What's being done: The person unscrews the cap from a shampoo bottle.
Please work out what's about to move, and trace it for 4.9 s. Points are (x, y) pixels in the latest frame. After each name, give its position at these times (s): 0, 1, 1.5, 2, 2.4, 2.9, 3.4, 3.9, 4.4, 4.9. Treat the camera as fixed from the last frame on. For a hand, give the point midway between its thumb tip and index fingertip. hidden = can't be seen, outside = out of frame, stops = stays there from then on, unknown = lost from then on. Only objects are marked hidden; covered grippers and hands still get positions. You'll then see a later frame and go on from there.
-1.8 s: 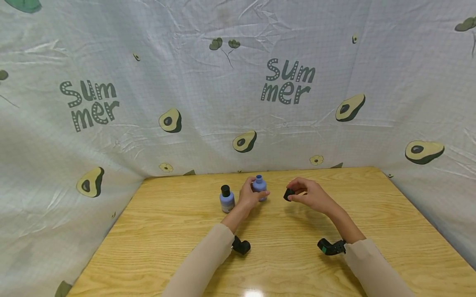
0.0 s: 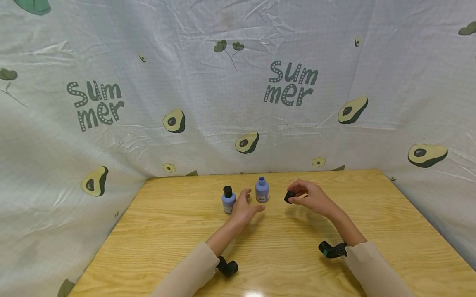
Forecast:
black bottle cap: (289, 196) (283, 189) (282, 190) stops
capped lavender shampoo bottle: (228, 202) (228, 202) (229, 201) (230, 202) (229, 202) (230, 202) (229, 202) (230, 204) (241, 209) (250, 217)
black bottle cap: (228, 191) (228, 191) (228, 191) (228, 191) (228, 191) (228, 191) (228, 192) (231, 193) (242, 196) (254, 204)
left hand: (254, 197) (220, 194) (228, 196) (228, 197) (228, 198) (229, 198) (230, 200) (231, 201) (241, 206) (251, 216)
right hand: (285, 195) (278, 188) (278, 189) (277, 192) (277, 192) (277, 193) (282, 191) (283, 193) (278, 201) (271, 206)

